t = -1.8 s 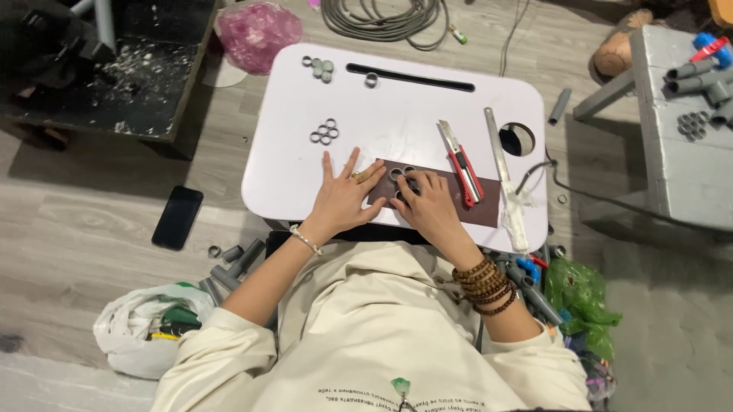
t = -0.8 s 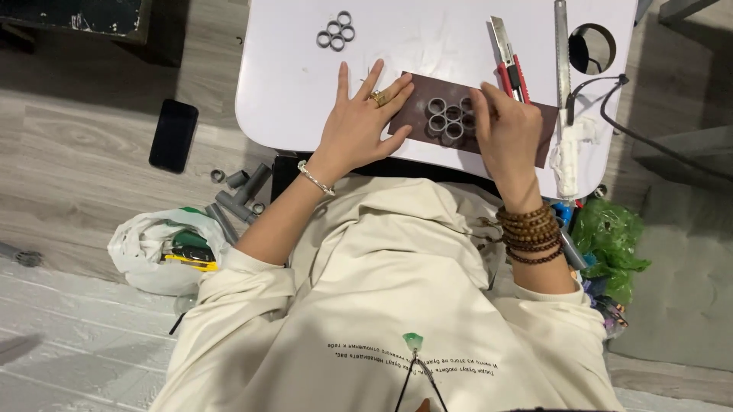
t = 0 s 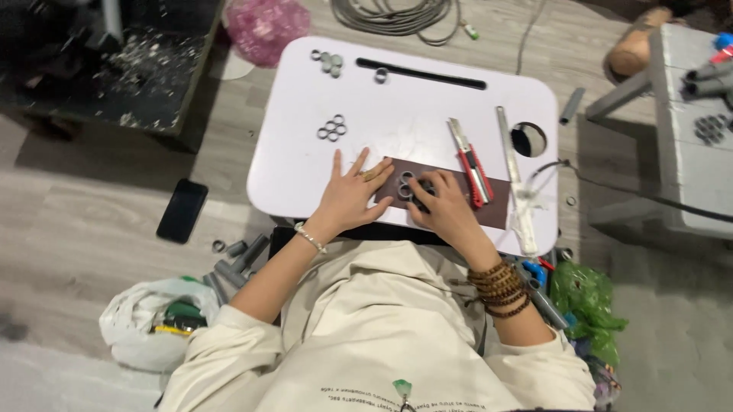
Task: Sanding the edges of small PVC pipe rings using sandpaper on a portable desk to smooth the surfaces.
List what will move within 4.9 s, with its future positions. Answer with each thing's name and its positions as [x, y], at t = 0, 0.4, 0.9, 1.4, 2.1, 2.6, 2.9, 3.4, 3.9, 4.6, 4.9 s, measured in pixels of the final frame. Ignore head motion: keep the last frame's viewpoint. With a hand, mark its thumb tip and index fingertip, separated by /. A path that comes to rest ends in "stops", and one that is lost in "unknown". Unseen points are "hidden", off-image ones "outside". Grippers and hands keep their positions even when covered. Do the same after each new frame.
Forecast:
cluster of joined gray PVC rings: [415, 189] [416, 190] [426, 201] [419, 183] [417, 180] [429, 190] [432, 184] [423, 174] [424, 175] stops
right hand: [410, 205]/[409, 182] [410, 203]/[408, 181] [419, 213]/[417, 189] [415, 202]/[413, 180] [410, 198]/[408, 177] [421, 204]/[418, 182] [426, 196]/[418, 176] stops

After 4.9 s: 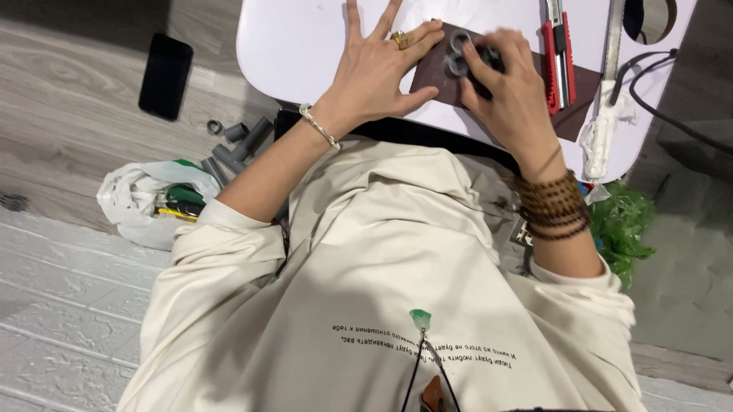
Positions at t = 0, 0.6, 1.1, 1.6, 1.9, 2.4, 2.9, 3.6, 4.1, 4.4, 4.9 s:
cluster of joined gray PVC rings: [473, 57] [470, 64] [478, 102] [473, 110] [474, 111] [493, 125] [490, 90] [475, 92] [471, 90] [470, 91] [469, 96]
left hand: [435, 86]/[440, 27] [434, 90]/[438, 30] [434, 89]/[437, 31] [431, 89]/[433, 32] [427, 88]/[431, 32] [421, 95]/[426, 39] [438, 126]/[454, 90] [472, 101]/[476, 69] [465, 95]/[468, 74] [466, 98]/[475, 59] [465, 104]/[477, 60]
right hand: [466, 77]/[463, 47] [462, 85]/[460, 55] [466, 120]/[464, 92] [464, 128]/[461, 101] [468, 132]/[464, 104] [483, 147]/[485, 114] [495, 107]/[494, 91] [471, 100]/[470, 108] [479, 97]/[476, 96] [478, 99]/[476, 91] [475, 102]/[475, 102]

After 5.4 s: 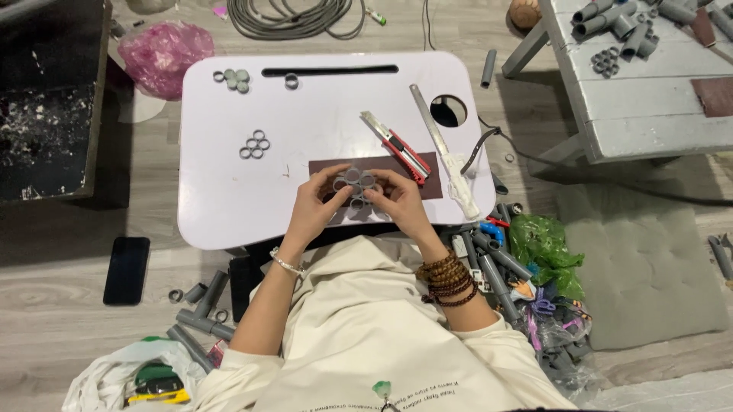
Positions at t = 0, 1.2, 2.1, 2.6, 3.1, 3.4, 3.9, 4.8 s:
cluster of joined gray PVC rings: [356, 188] [345, 182] [333, 187] [342, 191] [346, 182] [345, 173] [346, 185] [351, 180]
left hand: [352, 189]/[349, 165] [344, 186]/[329, 168] [347, 193]/[325, 159] [351, 198]/[338, 170] [350, 189]/[329, 160] [351, 184]/[324, 153] [356, 189]/[337, 157] [355, 187]/[335, 151]
right hand: [364, 194]/[366, 171] [360, 204]/[363, 165] [352, 205]/[359, 164] [363, 203]/[357, 178] [374, 201]/[390, 169] [362, 208]/[360, 208] [364, 203]/[375, 183] [370, 201]/[376, 176]

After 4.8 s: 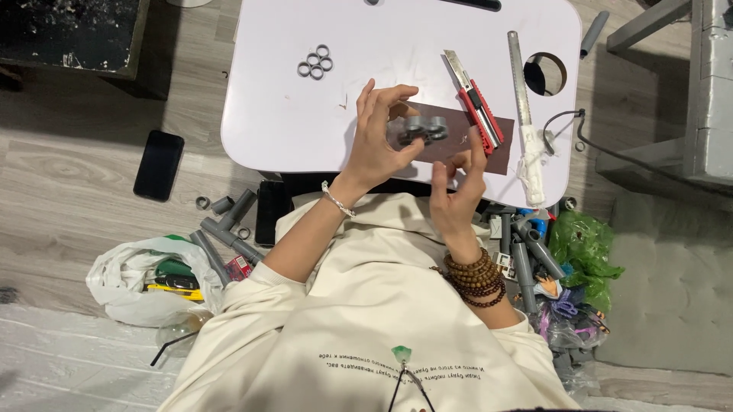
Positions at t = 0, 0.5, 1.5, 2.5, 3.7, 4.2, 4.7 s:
cluster of joined gray PVC rings: [421, 129] [419, 126] [426, 129] [430, 121] [433, 137] [441, 133] [438, 128]
left hand: [422, 138]/[415, 90] [421, 137]/[414, 85] [429, 138]/[424, 93] [404, 147]/[396, 116] [399, 143]/[393, 114] [401, 149]/[404, 121] [402, 149]/[404, 116]
right hand: [437, 158]/[453, 132] [429, 161]/[456, 146] [427, 148]/[473, 106] [424, 150]/[423, 138] [456, 126]/[454, 121] [425, 151]/[425, 126] [431, 148]/[421, 124]

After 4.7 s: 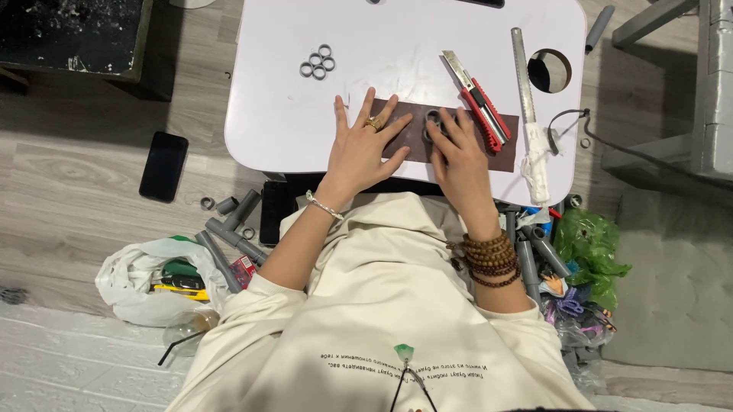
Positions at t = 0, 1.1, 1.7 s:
cluster of joined gray PVC rings: [442, 128] [424, 150] [430, 145]
left hand: [406, 149]/[408, 116] [380, 135]/[396, 103] [385, 135]/[396, 102]
right hand: [436, 148]/[425, 125] [424, 167]/[409, 147] [438, 158]/[421, 136]

